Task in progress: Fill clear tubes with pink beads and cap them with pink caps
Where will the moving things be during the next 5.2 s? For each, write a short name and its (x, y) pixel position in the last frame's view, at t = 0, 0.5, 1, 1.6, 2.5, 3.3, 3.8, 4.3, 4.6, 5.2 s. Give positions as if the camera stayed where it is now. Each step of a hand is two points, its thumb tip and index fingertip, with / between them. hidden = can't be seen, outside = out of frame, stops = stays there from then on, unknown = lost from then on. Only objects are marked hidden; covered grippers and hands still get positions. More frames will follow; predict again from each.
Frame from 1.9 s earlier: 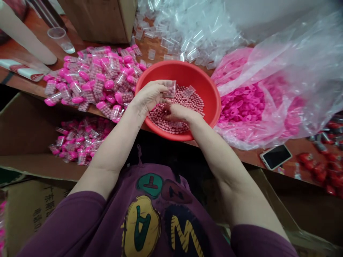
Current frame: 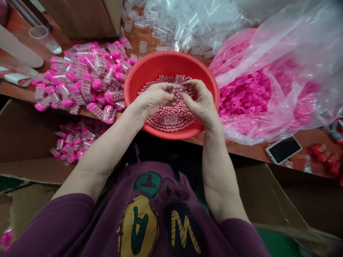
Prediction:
clear plastic tube: (177, 93) (176, 93) (175, 96) (175, 94) (154, 81) (165, 88) (164, 86) (165, 85) (164, 84) (161, 84)
pink flip-top cap: hidden hidden hidden hidden hidden (175, 75) (168, 72) (170, 77) (170, 77) (167, 80)
left hand: (175, 100)/(181, 87) (173, 99)/(181, 87) (171, 101)/(178, 91) (175, 96)/(181, 87) (152, 71)/(155, 71) (171, 83)/(168, 80) (173, 77)/(168, 78) (171, 80)/(168, 78) stops
right hand: (178, 93)/(178, 84) (179, 92)/(180, 86) (174, 99)/(177, 97) (178, 98)/(175, 83) unknown

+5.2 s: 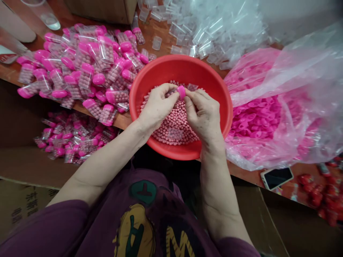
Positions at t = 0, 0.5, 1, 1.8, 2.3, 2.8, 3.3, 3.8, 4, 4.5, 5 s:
clear plastic tube: (174, 95) (177, 97) (176, 97) (157, 72) hidden hidden hidden hidden hidden hidden hidden
clear plastic tube: (176, 134) (176, 134) (176, 134) (176, 134) (176, 134) (178, 134) (190, 119) (181, 106) (186, 110) (201, 121) (185, 123)
pink flip-top cap: (182, 92) (187, 90) (183, 89) (164, 62) hidden hidden hidden hidden hidden hidden hidden
left hand: (184, 91)/(182, 91) (194, 89)/(187, 89) (194, 88)/(185, 91) (168, 60)/(166, 56) (124, 39)/(124, 38) (172, 134)/(172, 133) (192, 130)/(195, 120) (177, 113)/(181, 110) (175, 120)/(177, 121) (197, 131)/(201, 127) (184, 127)/(196, 117)
right hand: (183, 96)/(175, 95) (195, 89)/(193, 80) (167, 104)/(180, 83) (174, 102)/(183, 80) (179, 105)/(175, 107) (233, 102)/(225, 99) (193, 122)/(187, 120) (218, 113)/(217, 100) (229, 117)/(222, 104) (218, 116)/(217, 101) (194, 123)/(187, 114)

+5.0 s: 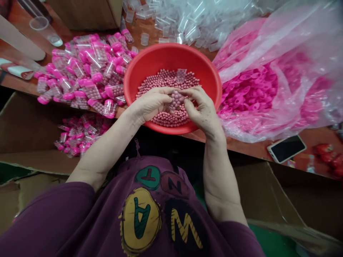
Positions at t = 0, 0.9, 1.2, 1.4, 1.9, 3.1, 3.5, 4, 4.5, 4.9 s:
clear plastic tube: (176, 100) (172, 105) (172, 103) (170, 103) (171, 104) (168, 97) (170, 97) (168, 97) (172, 96) (168, 93)
pink flip-top cap: hidden hidden hidden hidden hidden (227, 104) (210, 79) (172, 85) (176, 82) (173, 85)
left hand: (175, 104)/(185, 93) (173, 104)/(180, 101) (170, 102)/(179, 99) (170, 102)/(178, 100) (174, 101)/(179, 98) (175, 84)/(173, 88) (179, 94)/(177, 89) (178, 92)/(177, 92) stops
right hand: (185, 99)/(177, 93) (178, 103)/(176, 99) (174, 107)/(176, 100) (172, 107)/(177, 104) (174, 102)/(176, 99) (222, 100)/(222, 103) (209, 92)/(213, 78) (181, 89)/(177, 86) (181, 89)/(178, 84) (178, 92)/(172, 89)

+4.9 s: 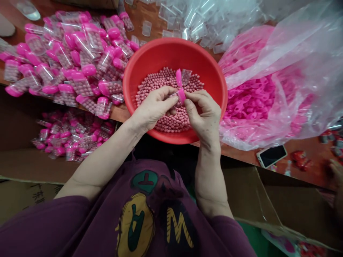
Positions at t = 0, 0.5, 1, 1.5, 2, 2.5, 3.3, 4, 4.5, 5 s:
clear plastic tube: (174, 99) (183, 110) (177, 101) (181, 102) hidden hidden hidden hidden hidden hidden
clear plastic tube: (186, 76) (186, 76) (186, 76) (186, 76) (185, 74) (174, 78) (194, 110) (176, 103) (172, 107) (167, 112)
pink flip-top cap: (181, 91) (193, 103) (188, 92) (187, 95) hidden hidden hidden hidden hidden hidden
left hand: (183, 96)/(182, 96) (200, 109)/(192, 111) (190, 89)/(185, 96) (197, 99)/(187, 102) (120, 53)/(106, 38) (183, 79)/(175, 78) (187, 117)/(191, 116) (180, 103)/(183, 102) unknown
right hand: (186, 99)/(179, 95) (201, 92)/(190, 92) (165, 111)/(186, 82) (173, 110)/(184, 86) (182, 81)/(187, 74) (163, 87)/(172, 67) (235, 116)/(227, 110) (186, 102)/(179, 93) unknown

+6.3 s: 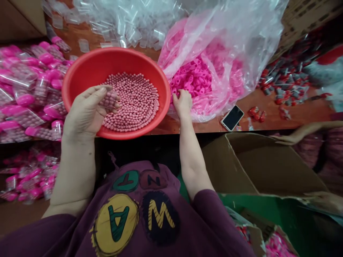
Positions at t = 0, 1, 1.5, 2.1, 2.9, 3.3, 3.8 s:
clear plastic tube: (110, 100) (121, 101) (117, 102) (119, 105) (116, 105) (125, 115) (119, 102)
pink flip-top cap: hidden (134, 83) (117, 90) (117, 95) (115, 95) (133, 103) (120, 90)
left hand: (113, 90)/(113, 88) (123, 97)/(123, 91) (123, 93)/(124, 96) (125, 99)/(121, 104) (123, 96)/(121, 103) (135, 106)/(130, 114) (118, 86)/(122, 97)
right hand: (175, 94)/(175, 92) (142, 94)/(143, 84) (124, 95)/(120, 87) (125, 103)/(116, 100) (122, 100)/(119, 97) (133, 86)/(126, 86) (116, 112)/(119, 86)

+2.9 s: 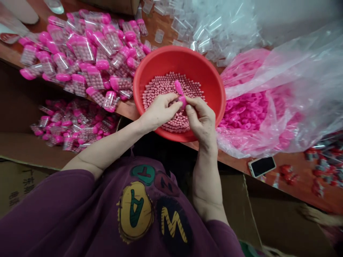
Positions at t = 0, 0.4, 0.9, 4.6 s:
clear plastic tube: (176, 106) (183, 119) (179, 104) hidden
pink flip-top cap: (181, 97) (194, 112) (188, 94) hidden
left hand: (188, 101)/(184, 107) (197, 117)/(189, 122) (191, 91)/(186, 101) unknown
right hand: (187, 105)/(181, 99) (206, 98)/(192, 93) (169, 111)/(187, 90) unknown

